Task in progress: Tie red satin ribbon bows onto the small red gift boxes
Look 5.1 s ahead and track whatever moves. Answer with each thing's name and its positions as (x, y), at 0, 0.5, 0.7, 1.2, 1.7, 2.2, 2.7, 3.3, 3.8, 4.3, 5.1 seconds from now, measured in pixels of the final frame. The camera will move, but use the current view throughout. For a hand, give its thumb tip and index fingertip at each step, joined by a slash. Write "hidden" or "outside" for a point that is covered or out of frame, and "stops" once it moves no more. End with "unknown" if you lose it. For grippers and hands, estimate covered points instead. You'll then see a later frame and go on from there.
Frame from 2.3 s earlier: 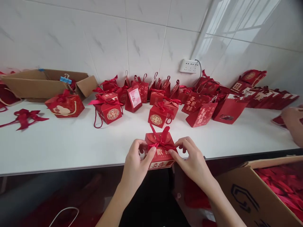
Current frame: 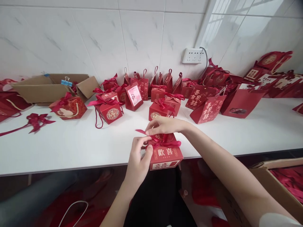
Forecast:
red gift box with gold characters, bow and gold cord: (164, 151) (164, 148) (164, 150) (164, 150) (164, 150) (164, 150) (166, 151) (158, 145) (260, 199) hidden hidden
left hand: (150, 145)/(152, 140) (150, 145)/(160, 139) (150, 144)/(161, 140) (151, 146)/(166, 141) (151, 145)/(165, 141) (148, 143)/(152, 139) (147, 146)/(144, 145) (145, 132)/(148, 132) (200, 143)/(202, 141) outside outside
right hand: (145, 134)/(150, 137) (158, 117)/(160, 123) (163, 120)/(165, 130) (159, 125)/(161, 127) (172, 145)/(178, 151) (178, 141)/(179, 139) (166, 164)/(185, 129) (175, 164)/(174, 127) outside unknown

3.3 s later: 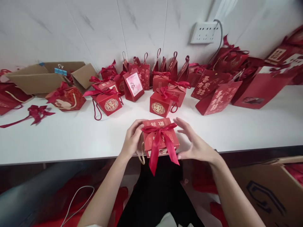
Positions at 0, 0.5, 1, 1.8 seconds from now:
red gift box with gold characters, bow and gold cord: (160, 137) outside hidden hidden
left hand: (144, 125)/(148, 124) (206, 137)/(209, 134) outside outside
right hand: (177, 159)/(177, 120) outside unknown

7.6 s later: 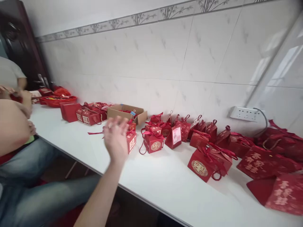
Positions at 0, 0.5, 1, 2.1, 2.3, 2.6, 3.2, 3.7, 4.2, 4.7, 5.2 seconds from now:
red gift box with round gold emblem and satin ribbon: (204, 164) (204, 164) (204, 164) (195, 165) (195, 165) (197, 164) (192, 154) (194, 169) (194, 188) (194, 187) (205, 181)
left hand: (116, 125)/(118, 118) (165, 150)/(168, 145) (182, 153)/(184, 147) (194, 171)/(185, 145) (192, 175)/(190, 149) (188, 174)/(192, 147) (189, 166)/(184, 142) (189, 164)/(191, 151) (193, 161)/(189, 163) (187, 167)/(187, 164) (195, 159)/(195, 164)

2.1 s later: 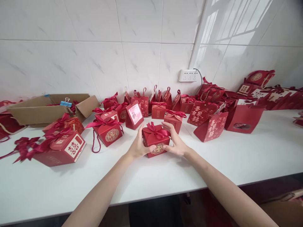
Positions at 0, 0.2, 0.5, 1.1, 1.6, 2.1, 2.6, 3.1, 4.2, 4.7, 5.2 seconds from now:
red gift box with round gold emblem and satin ribbon: (156, 141) (156, 140) (157, 139) (150, 131) (154, 145) (156, 166) (156, 165) (165, 152) (179, 196) (189, 212) (172, 190)
left hand: (156, 147)/(144, 124) (154, 151)/(149, 126) (152, 151)/(148, 124) (150, 144)/(141, 121) (148, 144)/(151, 128) (150, 139)/(149, 141) (146, 149)/(147, 143) (153, 136)/(156, 139) (153, 92)/(158, 102) (173, 96)/(161, 84) (129, 135)/(127, 134)
right hand: (161, 146)/(163, 123) (160, 149)/(163, 123) (161, 150)/(166, 124) (163, 144)/(166, 137) (165, 136)/(170, 145) (164, 139)/(166, 147) (166, 139)/(168, 146) (165, 132)/(166, 138) (181, 91)/(181, 100) (184, 79)/(184, 91) (265, 156)/(232, 160)

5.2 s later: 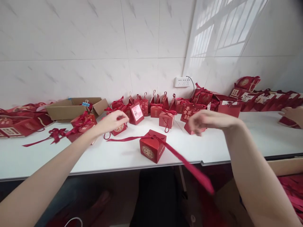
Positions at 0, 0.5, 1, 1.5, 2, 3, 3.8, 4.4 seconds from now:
red gift box with round gold emblem and satin ribbon: (153, 146) (156, 151) (155, 149) (155, 149) (155, 148) (152, 152) (154, 154) (154, 155)
left hand: (131, 120)/(129, 121) (151, 146)/(143, 152) (147, 142)/(143, 148) (149, 149)/(143, 150) (148, 143)/(143, 147) (144, 147)/(136, 153) (147, 148)/(142, 155) (147, 146)/(145, 149)
right hand: (191, 121)/(190, 133) (162, 147)/(169, 149) (161, 145)/(166, 147) (161, 140)/(167, 148) (164, 142)/(166, 145) (165, 147)/(171, 154) (157, 140)/(157, 146) (154, 143)/(151, 139)

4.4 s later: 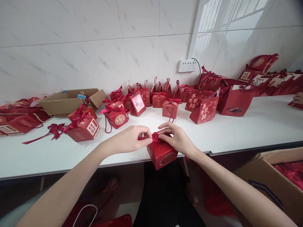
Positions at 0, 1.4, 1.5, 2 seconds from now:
left hand: (152, 140)/(150, 143) (157, 134)/(157, 135) stops
right hand: (159, 135)/(156, 132) (161, 133)/(159, 134) (161, 133)/(159, 134) (162, 134)/(161, 137)

